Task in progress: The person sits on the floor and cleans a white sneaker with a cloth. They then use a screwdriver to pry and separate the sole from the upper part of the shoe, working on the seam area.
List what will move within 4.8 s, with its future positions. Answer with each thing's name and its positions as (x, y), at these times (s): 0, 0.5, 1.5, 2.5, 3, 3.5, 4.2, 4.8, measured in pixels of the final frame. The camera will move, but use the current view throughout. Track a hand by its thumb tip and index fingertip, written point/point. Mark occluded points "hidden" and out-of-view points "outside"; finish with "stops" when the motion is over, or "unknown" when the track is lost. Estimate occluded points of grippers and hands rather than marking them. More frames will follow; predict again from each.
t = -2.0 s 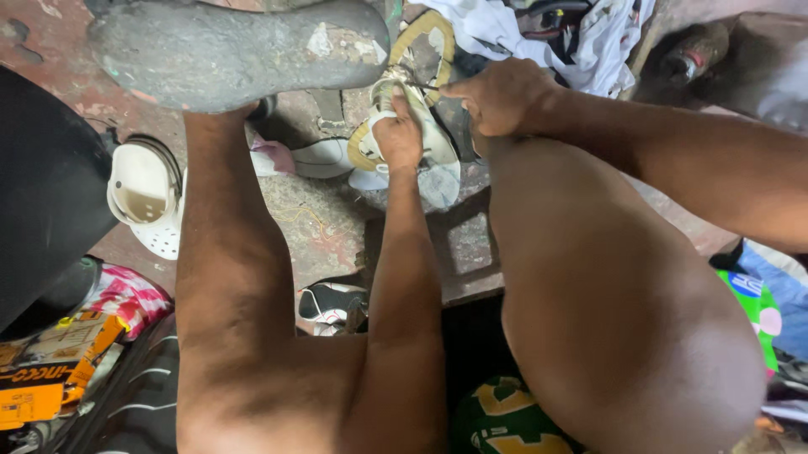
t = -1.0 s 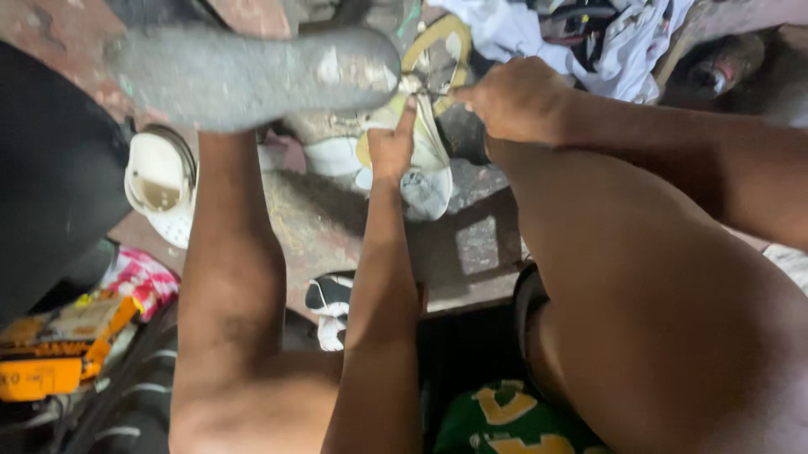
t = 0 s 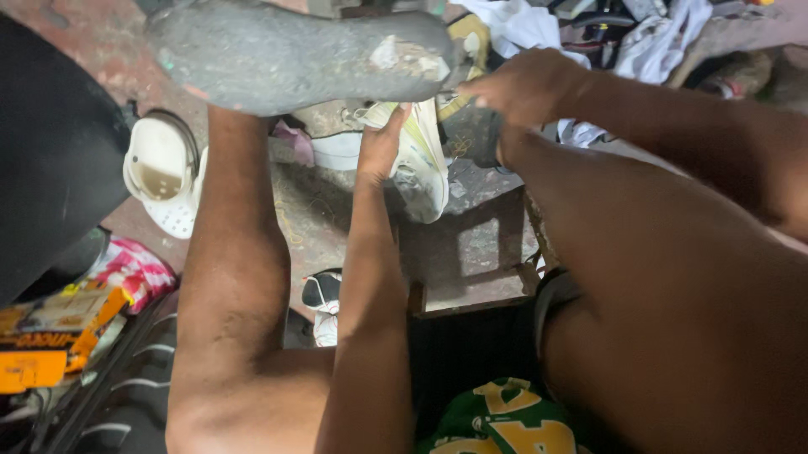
white sneaker: (419, 154) (437, 125) (439, 126) (437, 128) (441, 132) (438, 120) (444, 118) (444, 126)
yellow and black screwdriver: (454, 91) (462, 84) (447, 84) (447, 87) (444, 86) (447, 82) (447, 73) (452, 90)
left hand: (402, 106)/(406, 98) (385, 74)/(397, 92) (386, 70)/(397, 87) (386, 72)/(396, 84) (389, 66)/(402, 88) (387, 67)/(401, 75) (396, 64)/(415, 91) (395, 64)/(409, 78)
right hand: (496, 108)/(458, 87) (499, 121)/(472, 91) (501, 127)/(459, 84) (488, 111)/(460, 90) (481, 107)/(452, 77) (486, 113)/(460, 86) (499, 126)/(458, 79) (485, 115)/(458, 87)

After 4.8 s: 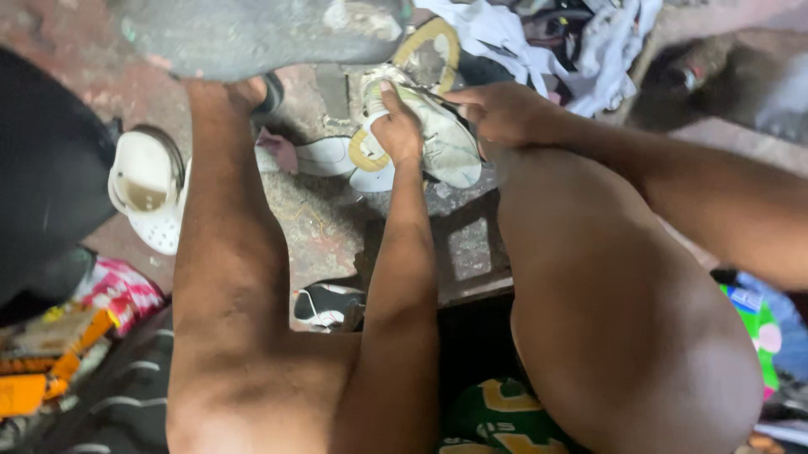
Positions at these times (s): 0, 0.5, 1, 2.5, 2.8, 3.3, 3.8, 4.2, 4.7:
white sneaker: (432, 132) (436, 128) (435, 128) (408, 140) (411, 147) (413, 146) (406, 148) (407, 141) (401, 150)
yellow and black screwdriver: (437, 96) (428, 79) (435, 70) (399, 100) (407, 97) (465, 85) (427, 107) (418, 107) (427, 99)
left hand: (382, 75)/(396, 88) (386, 79)/(397, 89) (383, 86)/(393, 84) (385, 103)/(400, 136) (384, 107)/(395, 116) (385, 121)/(395, 124) (370, 99)/(376, 100) (374, 103)/(379, 106) (365, 110)/(379, 109)
right hand: (470, 118)/(443, 93) (488, 139)/(443, 77) (485, 113)/(455, 79) (447, 111)/(410, 97) (456, 106)/(420, 96) (481, 92)/(471, 87) (487, 130)/(437, 103) (461, 120)/(422, 106) (484, 97)/(438, 95)

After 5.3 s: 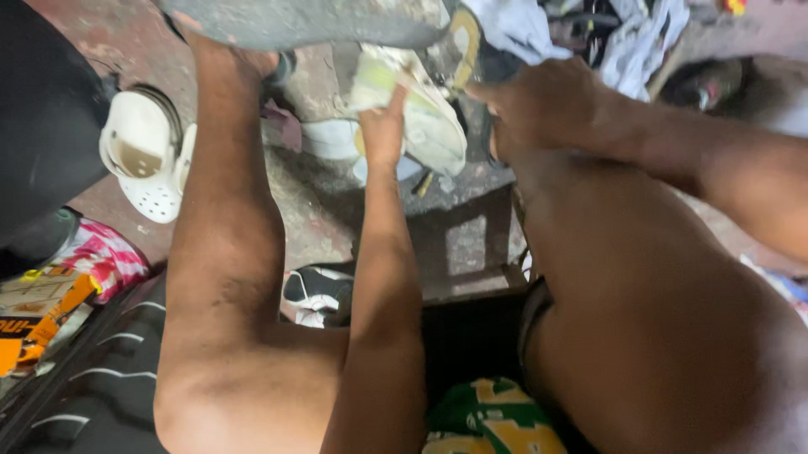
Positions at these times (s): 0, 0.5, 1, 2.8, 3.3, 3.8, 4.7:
white sneaker: (417, 107) (422, 118) (434, 119) (438, 103) stops
left hand: (402, 81)/(392, 80) (386, 89)/(385, 82) (406, 77)/(415, 99) unknown
right hand: (498, 134)/(468, 93) (496, 136)/(473, 103) (506, 142)/(469, 104) (498, 102)/(468, 84) (506, 106)/(480, 85) (504, 101)/(484, 86) (497, 91)/(468, 77)

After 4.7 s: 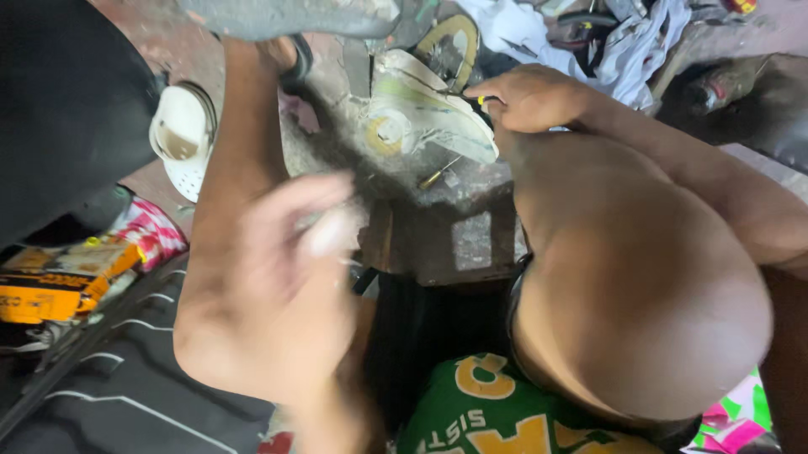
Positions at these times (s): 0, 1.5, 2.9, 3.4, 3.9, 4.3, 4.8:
white sneaker: (429, 108) (436, 108) (443, 102) (444, 95) (442, 97) (445, 109) (442, 107)
yellow and black screwdriver: (470, 97) (484, 69) (484, 97) (496, 93) (486, 91) (477, 98) (470, 87)
left hand: (335, 218)/(328, 199) (434, 89)/(434, 87) (432, 69)/(440, 109) (430, 60)/(438, 104) (434, 69)/(439, 106) (429, 69)/(432, 107) (424, 76)/(421, 87)
right hand: (492, 104)/(468, 91) (515, 73)/(484, 69) (522, 121)/(503, 105) (532, 116)/(516, 101) (517, 123)/(496, 103) (514, 114)/(490, 97) (516, 92)/(486, 76)

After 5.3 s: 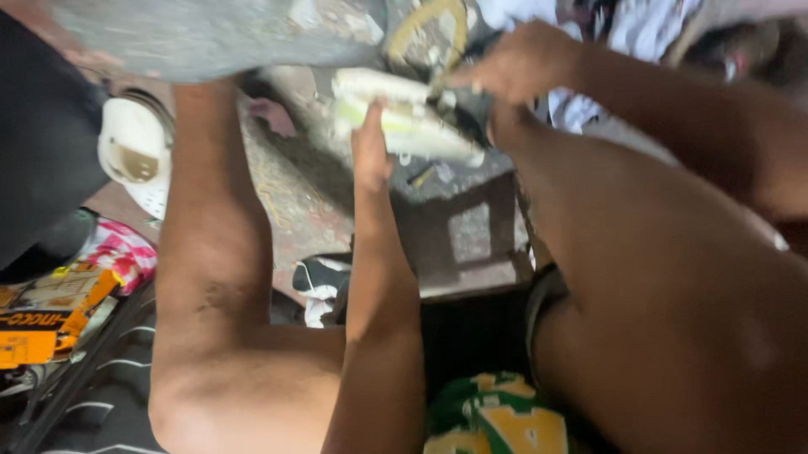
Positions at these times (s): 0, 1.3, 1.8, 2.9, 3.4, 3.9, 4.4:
yellow and black screwdriver: (442, 84) (457, 143) (459, 140) (428, 128) (424, 123) (449, 101) (451, 166)
left hand: (375, 103)/(389, 111) (368, 85)/(383, 116) (371, 90)/(385, 117) (367, 96)/(373, 105) (375, 114)/(378, 112) (375, 105)/(376, 99) (370, 89)/(374, 93)
right hand: (483, 90)/(450, 83) (493, 166)/(474, 143) (502, 169)/(484, 141) (463, 166)/(448, 146) (445, 137)/(427, 121) (458, 119)/(455, 106) (483, 199)/(466, 167)

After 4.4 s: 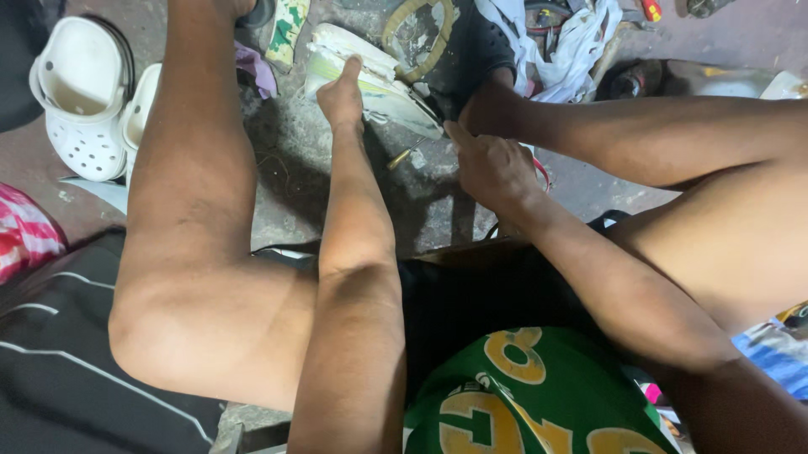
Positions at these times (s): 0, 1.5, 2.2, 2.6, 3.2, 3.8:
yellow and black screwdriver: (434, 116) (425, 104) (399, 85) (421, 88) (425, 117) (422, 111)
left hand: (354, 57)/(354, 67) (358, 59)/(361, 77) (346, 71)/(345, 75) (350, 82)/(347, 83) (348, 71)/(349, 77) (349, 48)/(346, 40)
right hand: (459, 150)/(447, 120) (449, 133)/(430, 114) (428, 120)/(407, 94) (455, 103)/(437, 92) (442, 139)/(429, 123) (439, 153)/(419, 102)

